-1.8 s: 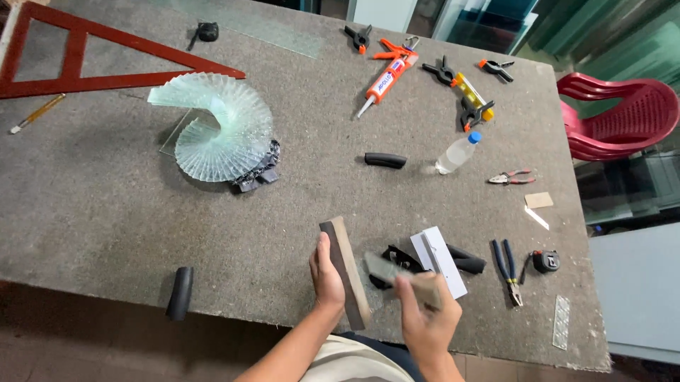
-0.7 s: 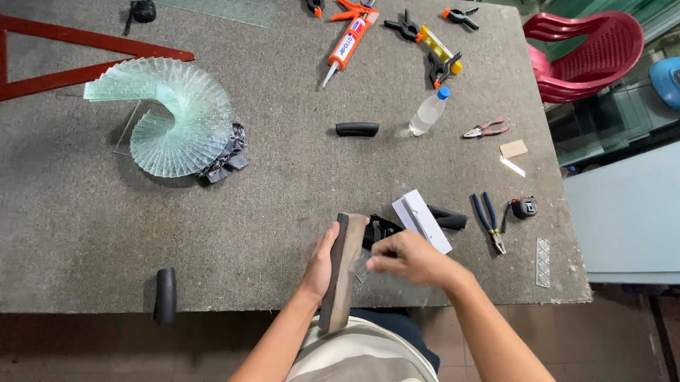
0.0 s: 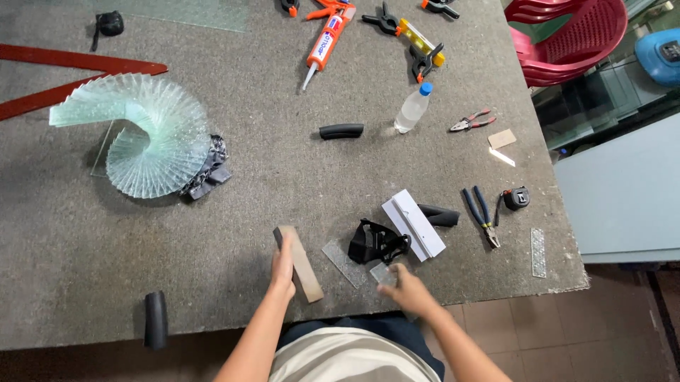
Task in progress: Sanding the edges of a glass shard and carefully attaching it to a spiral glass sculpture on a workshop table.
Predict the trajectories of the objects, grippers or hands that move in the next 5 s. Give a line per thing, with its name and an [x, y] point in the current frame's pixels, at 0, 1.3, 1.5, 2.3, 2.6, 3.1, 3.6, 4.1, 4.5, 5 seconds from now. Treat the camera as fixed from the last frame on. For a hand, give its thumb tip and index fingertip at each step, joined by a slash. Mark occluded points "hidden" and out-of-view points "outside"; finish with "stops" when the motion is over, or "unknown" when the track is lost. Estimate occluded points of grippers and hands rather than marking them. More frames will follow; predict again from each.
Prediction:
rectangular sanding stone: [300, 263] [302, 212] [302, 212] [302, 212] [302, 212] [302, 212] [302, 212] [302, 212] [302, 212] [296, 201]
wider textured glass strip: [389, 282] [334, 269] [354, 293] [432, 267] [474, 255] [492, 247] [511, 237] [487, 223] [482, 230] [479, 235]
narrow textured glass strip: [343, 263] [346, 257] [371, 282] [462, 256] [512, 242] [467, 212] [378, 251] [325, 274] stops
left hand: [286, 234]/[295, 242] [307, 276]/[304, 273] [342, 273]/[341, 271] [425, 256]/[429, 253] [471, 247]/[463, 231] [454, 233]/[440, 203] [342, 283]/[329, 267] [511, 227]/[459, 193] [500, 225]/[459, 169] [314, 217]/[280, 217]
right hand: [377, 290]/[387, 272] [333, 281]/[337, 265] [346, 284]/[348, 267] [520, 252]/[545, 250] [519, 243]/[514, 233] [513, 257]/[500, 246] [535, 252]/[547, 240] [545, 255]/[530, 244] [505, 238]/[483, 217] [478, 258]/[479, 236]

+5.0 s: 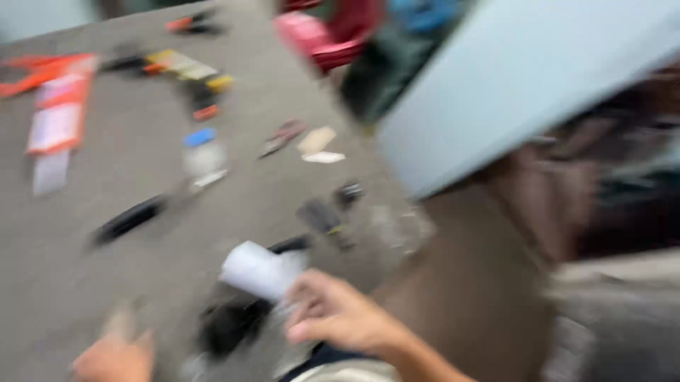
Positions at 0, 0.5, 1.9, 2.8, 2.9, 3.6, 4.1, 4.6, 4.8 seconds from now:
rectangular sanding stone: [120, 331] [182, 339] [259, 323] [251, 337] [235, 339] [132, 362] stops
wider textured glass strip: [289, 308] [323, 318] [269, 324] [301, 295] [301, 295] [296, 292] [301, 294] [295, 307] [303, 318]
left hand: [156, 332]/[111, 359] [157, 326]/[186, 319] [242, 315]/[228, 287] [220, 328]/[228, 300] [211, 328]/[210, 306] [136, 353]/[99, 356] [195, 324]/[160, 299] [315, 372]/[252, 301] outside/[233, 308]
right hand: [295, 337]/[292, 306] [321, 302]/[324, 308] [276, 314]/[292, 322] [299, 265]/[299, 287] [290, 281]/[297, 290] [310, 272]/[285, 262] [323, 288]/[288, 257] [322, 303]/[280, 266] [329, 322]/[283, 283]

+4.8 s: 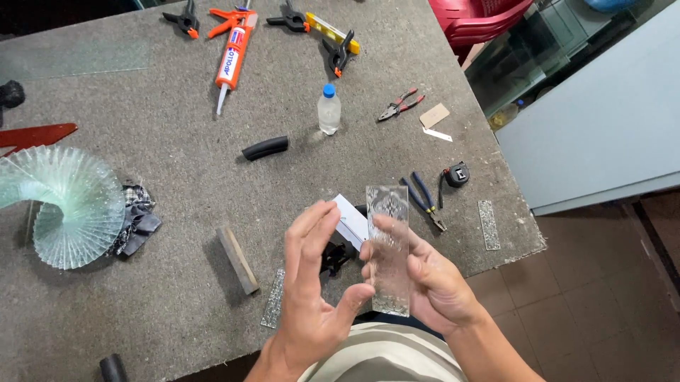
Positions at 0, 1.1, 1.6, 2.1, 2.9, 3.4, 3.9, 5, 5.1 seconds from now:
wider textured glass strip: [389, 250] [495, 223] [404, 264] [275, 323] [123, 360] [78, 324] [14, 332] stops
narrow textured glass strip: [274, 298] [274, 298] [295, 313] [255, 346] [102, 361] [72, 325] [14, 332] stops
plaid and gray cloth: [137, 219] [137, 219] [137, 219] [137, 219] [137, 219] [137, 219] [146, 233] [198, 235] [214, 230]
left hand: [366, 287]/[338, 214] [288, 302]/[275, 291] [296, 308]/[294, 304] [265, 332]/[278, 328] [128, 360]/[149, 340] [76, 339]/[83, 327] outside outside outside
right hand: [411, 263]/[375, 221] [474, 221]/[494, 228] unknown

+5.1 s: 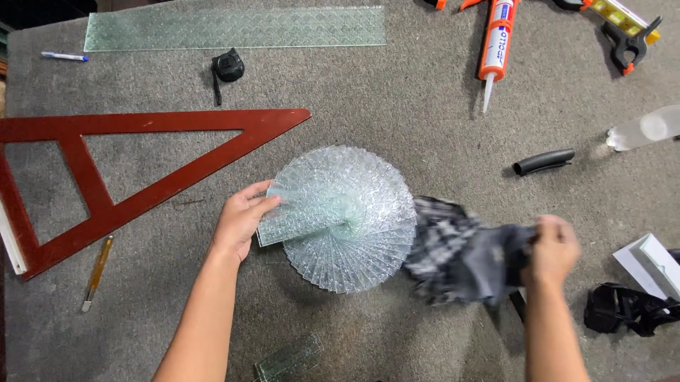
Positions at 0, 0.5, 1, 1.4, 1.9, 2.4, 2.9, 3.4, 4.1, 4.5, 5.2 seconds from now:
wider textured glass strip: [287, 359] [287, 359] [287, 359] [287, 359] [294, 364] [298, 371] [304, 362] [301, 336] [287, 234] [303, 223] [302, 220]
narrow textured glass strip: [287, 359] [287, 359] [287, 359] [287, 359] [294, 364] [298, 371] [304, 359] [302, 334] [287, 232] [303, 221] [302, 218]
plaid and gray cloth: [467, 255] [490, 243] stops
left hand: [280, 200]/[272, 182] [277, 200]/[270, 183] [279, 198]/[269, 183] [251, 196]/[244, 184] [298, 379]/[289, 343] outside/[294, 357] [314, 371]/[301, 349] [316, 338]/[299, 321] [299, 253]/[302, 222] [301, 231]/[312, 212] [308, 236]/[314, 200]
right hand: [545, 220]/[541, 219] [461, 209]/[454, 202] [414, 221]/[410, 216] [412, 221]/[406, 222] [412, 219]/[406, 224] [414, 218]/[406, 220] [413, 218]/[408, 225] [415, 219]/[409, 226] [415, 220]/[410, 220] [412, 220]/[405, 221] [412, 222]/[405, 222]

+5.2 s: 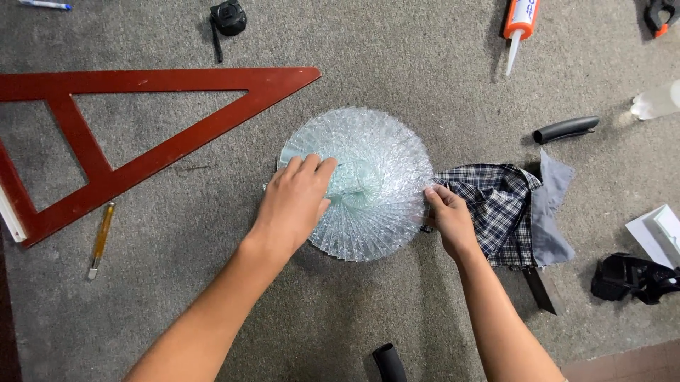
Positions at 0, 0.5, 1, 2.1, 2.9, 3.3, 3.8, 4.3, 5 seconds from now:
narrow textured glass strip: [319, 184] [320, 183] [321, 184] [320, 182] [315, 186] [316, 186] [316, 183] [228, 174] [280, 284]
left hand: [324, 203]/[330, 165] [321, 201]/[331, 161] [322, 204]/[328, 161] [324, 200]/[325, 168] [310, 205]/[302, 174] [309, 201]/[303, 176] [311, 201]/[303, 176] [238, 196]/[212, 177] [292, 293]/[270, 281]
right hand: [427, 190]/[419, 191] [426, 188]/[425, 185] [433, 188]/[433, 184] [424, 191]/[417, 191] [433, 189]/[430, 186] [432, 191]/[431, 188] [432, 190]/[430, 187] [439, 190]/[430, 188] [437, 191]/[436, 213]

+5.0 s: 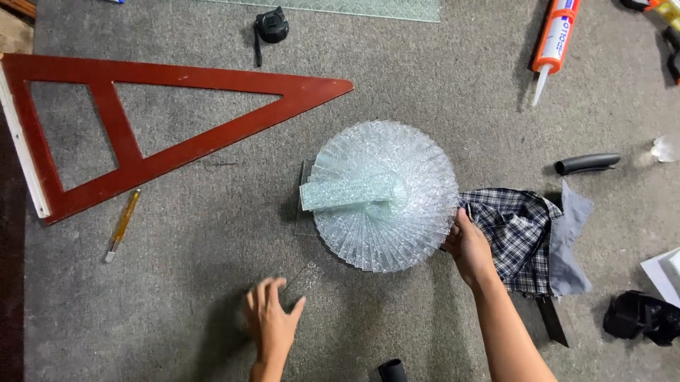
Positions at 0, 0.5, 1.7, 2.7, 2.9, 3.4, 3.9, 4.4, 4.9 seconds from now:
wider textured glass strip: [345, 191] [348, 195] [353, 192] [247, 218] [248, 218] [271, 216] [351, 191] stops
left hand: [305, 297]/[285, 282] [360, 218]/[354, 181] [348, 200]/[343, 172] [262, 224]/[239, 210] [262, 223]/[240, 209] [285, 225]/[262, 205] [351, 205]/[349, 180] [356, 204]/[355, 173] [325, 197]/[313, 171]
right hand: [461, 210]/[459, 231] [465, 208]/[452, 224] [471, 208]/[441, 206] [447, 221]/[440, 220] stops

